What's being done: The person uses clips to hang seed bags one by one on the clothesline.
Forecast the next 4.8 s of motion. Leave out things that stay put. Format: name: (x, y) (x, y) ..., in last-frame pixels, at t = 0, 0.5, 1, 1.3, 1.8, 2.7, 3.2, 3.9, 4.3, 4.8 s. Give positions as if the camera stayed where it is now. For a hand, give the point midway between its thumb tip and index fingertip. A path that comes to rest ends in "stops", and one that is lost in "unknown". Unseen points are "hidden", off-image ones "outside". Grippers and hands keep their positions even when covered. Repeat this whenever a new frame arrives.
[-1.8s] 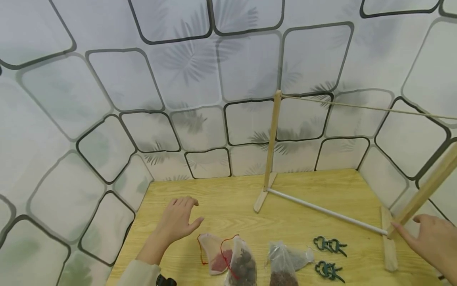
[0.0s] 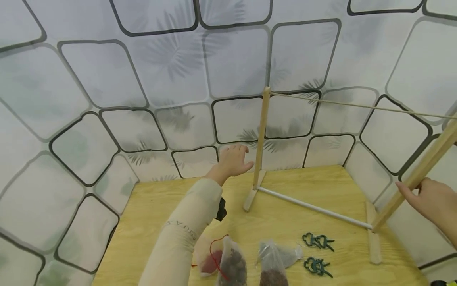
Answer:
wooden clothesline rack: (313, 207) (313, 207) (312, 207) (307, 208) (292, 205) (272, 204) (257, 204) (247, 207) stops
left hand: (250, 156) (260, 145) (258, 147) (251, 152) (234, 158) (209, 161) (193, 166) (179, 174) (177, 175) (179, 187)
right hand: (405, 189) (408, 190) (403, 188) (396, 188) (373, 179) (344, 172) (326, 169) (313, 169) (312, 172) (314, 182)

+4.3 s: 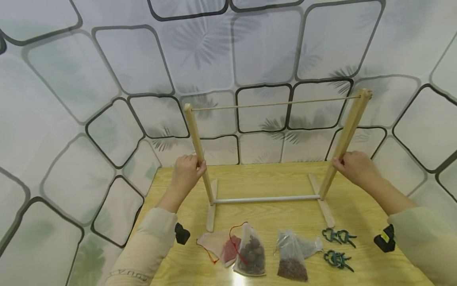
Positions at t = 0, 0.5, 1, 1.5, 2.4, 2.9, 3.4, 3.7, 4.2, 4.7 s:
green plastic clip: (346, 238) (346, 238) (346, 238) (346, 238) (346, 238) (346, 236) (348, 239) (348, 240) (351, 239) (356, 227)
left hand: (202, 163) (203, 174) (220, 199) (236, 214) (243, 231) (244, 234) (243, 232) (245, 232) stops
right hand: (340, 165) (341, 177) (340, 197) (342, 222) (350, 240) (353, 240) (354, 242) (355, 244) (356, 245) (364, 235)

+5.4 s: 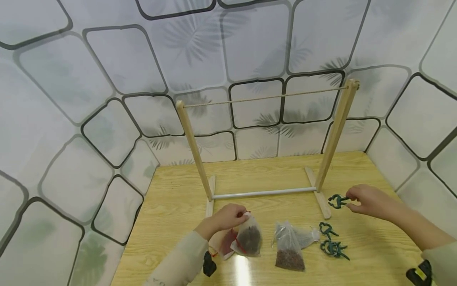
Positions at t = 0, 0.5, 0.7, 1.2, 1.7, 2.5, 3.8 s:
red-drawstring bag of large dark seeds: (248, 238) (250, 227) (251, 217) (252, 204) (269, 181) (292, 156) (313, 132)
green plastic clip: (338, 201) (330, 195) (329, 187) (333, 169) (326, 148) (326, 103) (323, 100)
left hand: (246, 219) (252, 214) (251, 207) (255, 190) (267, 167) (290, 140) (310, 110)
right hand: (346, 204) (339, 195) (338, 186) (342, 167) (338, 148) (342, 103) (335, 94)

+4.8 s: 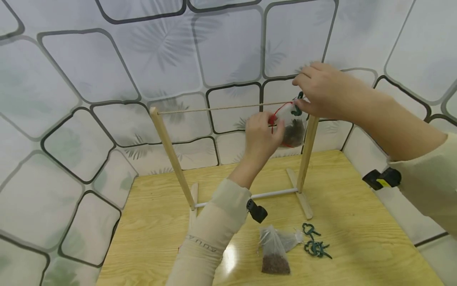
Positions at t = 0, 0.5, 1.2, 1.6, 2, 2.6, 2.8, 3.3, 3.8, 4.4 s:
green plastic clip: (313, 248) (313, 248) (313, 248) (313, 248) (313, 248) (313, 248) (313, 248) (312, 246) (311, 238) (306, 229)

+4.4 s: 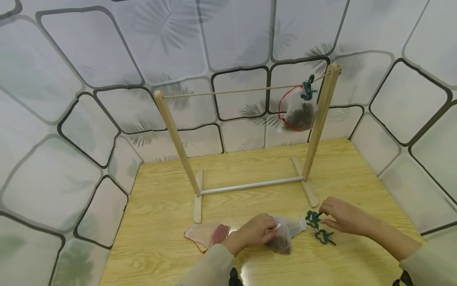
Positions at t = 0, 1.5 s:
white mesh bag of brown seeds: (280, 238) (268, 183)
green plastic clip: (313, 218) (297, 171)
left hand: (276, 233) (264, 181)
right hand: (317, 218) (307, 171)

